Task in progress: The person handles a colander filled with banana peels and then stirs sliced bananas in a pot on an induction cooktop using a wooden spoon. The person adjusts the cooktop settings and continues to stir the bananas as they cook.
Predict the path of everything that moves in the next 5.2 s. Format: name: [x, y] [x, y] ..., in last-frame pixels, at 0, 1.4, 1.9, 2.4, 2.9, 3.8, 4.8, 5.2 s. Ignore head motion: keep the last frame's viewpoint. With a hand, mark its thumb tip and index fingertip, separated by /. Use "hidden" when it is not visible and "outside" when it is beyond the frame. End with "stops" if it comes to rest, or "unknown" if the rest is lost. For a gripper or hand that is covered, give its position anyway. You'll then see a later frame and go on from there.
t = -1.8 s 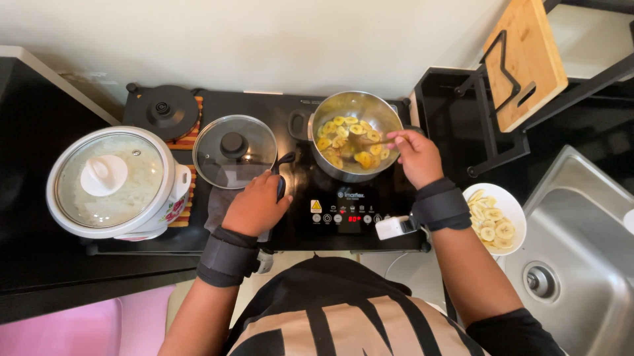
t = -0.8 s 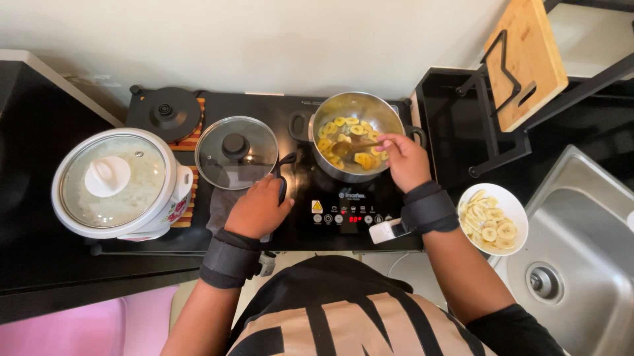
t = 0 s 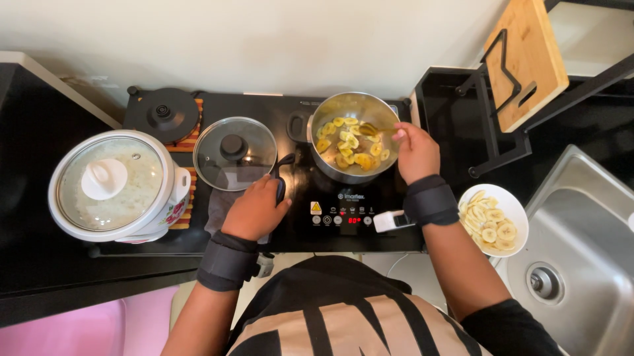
gold metal spoon: [382, 132] [367, 135] [364, 135] [349, 151] [361, 141] [353, 144] [348, 149] [372, 153]
left hand: [288, 202]/[276, 183] [287, 206]/[276, 186] [288, 205]/[276, 187] [294, 202]/[283, 185] [292, 191]/[279, 167] [297, 177]/[290, 157] stops
right hand: [400, 130]/[397, 126] [384, 131]/[379, 124] [380, 129]/[371, 122] [365, 141]/[360, 138] [380, 143]/[374, 138] [370, 148]/[364, 144] [372, 153]/[365, 149] [395, 157]/[387, 155]

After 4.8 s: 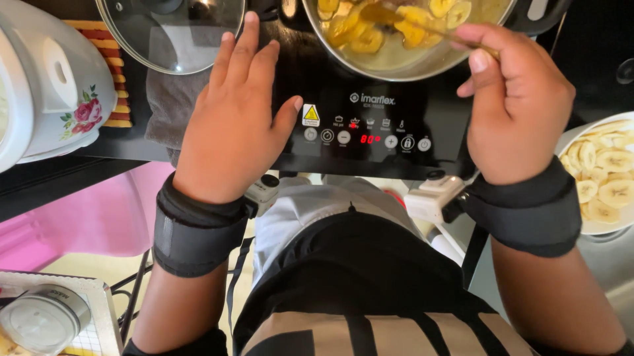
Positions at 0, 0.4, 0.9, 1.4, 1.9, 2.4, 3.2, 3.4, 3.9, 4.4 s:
gold metal spoon: [421, 28] [480, 36] [469, 43] [465, 40] [440, 74] [450, 43] [441, 29] [432, 40] [428, 42] [417, 45]
left hand: [293, 103]/[270, 43] [293, 96]/[276, 33] [293, 95]/[283, 31] [292, 91]/[278, 32] [291, 95]/[276, 42] [290, 96]/[276, 44] [289, 96]/[276, 43] [285, 92]/[277, 42] stops
right hand: [486, 53]/[470, 35] [545, 66]/[524, 55] [520, 64]/[499, 59] [525, 69]/[504, 50] [502, 83]/[490, 68] [493, 76]/[481, 53] [484, 58]/[472, 36] [479, 68]/[469, 48] [472, 62]/[466, 47] [461, 62]/[452, 45]

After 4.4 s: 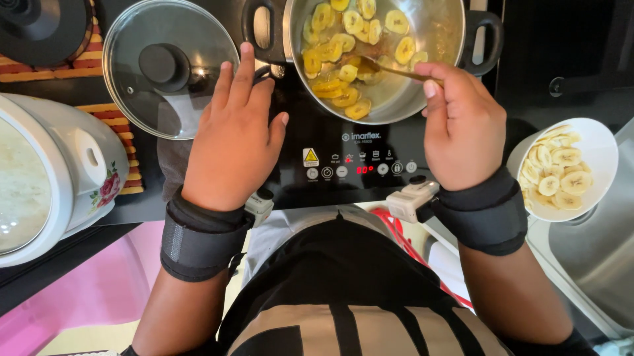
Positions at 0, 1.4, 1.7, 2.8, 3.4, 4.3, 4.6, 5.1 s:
gold metal spoon: [394, 71] [440, 41] [415, 31] [408, 71] [406, 65] [406, 82] [406, 96] [406, 98]
right hand: [434, 83]/[424, 69] [478, 65]/[461, 50] [456, 69]/[436, 50] [447, 93]/[436, 83] [445, 104]/[429, 85] [445, 104]/[437, 95] [450, 117]/[438, 109] [445, 120]/[435, 113]

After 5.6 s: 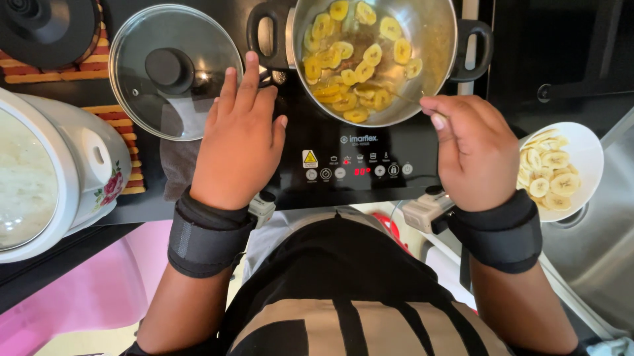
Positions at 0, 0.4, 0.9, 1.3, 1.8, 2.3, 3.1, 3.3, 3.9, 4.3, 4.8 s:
gold metal spoon: [399, 95] [403, 91] [405, 87] [408, 89] [402, 76] [380, 84] [374, 86] [368, 89] [385, 86] [361, 95] [370, 85]
right hand: [439, 115]/[428, 107] [439, 112]/[431, 106] [443, 110]/[432, 95] [447, 110]/[437, 96] [437, 105]/[424, 87] [413, 106]/[406, 91] [419, 110]/[408, 93] [407, 121]/[392, 101] [421, 117]/[408, 97] [394, 127]/[382, 104] [405, 116]/[398, 96]

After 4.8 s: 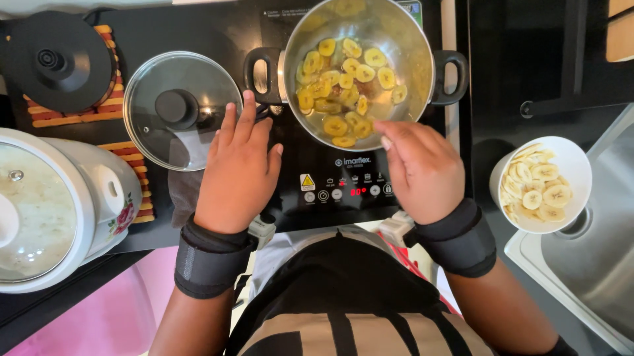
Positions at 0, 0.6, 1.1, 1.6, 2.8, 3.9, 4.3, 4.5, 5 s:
gold metal spoon: [357, 114] [354, 114] [355, 115] [369, 136] [357, 117] [362, 134] [361, 134] [363, 135] [363, 118]
right hand: [391, 139]/[382, 122] [390, 146]/[377, 126] [385, 139]/[373, 123] [405, 145]/[396, 135] [388, 137]/[380, 124] [386, 138]/[380, 130] [395, 140]/[387, 130] [391, 140]/[385, 132] [397, 131]/[394, 117]

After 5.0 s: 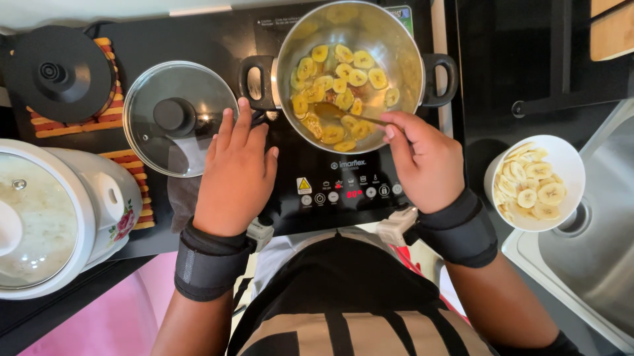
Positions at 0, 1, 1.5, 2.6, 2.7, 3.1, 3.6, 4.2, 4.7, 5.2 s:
gold metal spoon: [355, 117] [364, 109] [367, 120] [368, 131] [368, 124] [367, 120] [363, 129] [357, 130] [372, 115] [382, 110]
right hand: [389, 129]/[385, 115] [396, 127]/[388, 112] [403, 135]/[396, 123] [403, 139]/[396, 128] [402, 138]/[397, 127] [406, 128]/[402, 114] [403, 132]/[397, 122] [393, 145]/[383, 131] [409, 134]/[401, 120] [424, 132]/[417, 118]

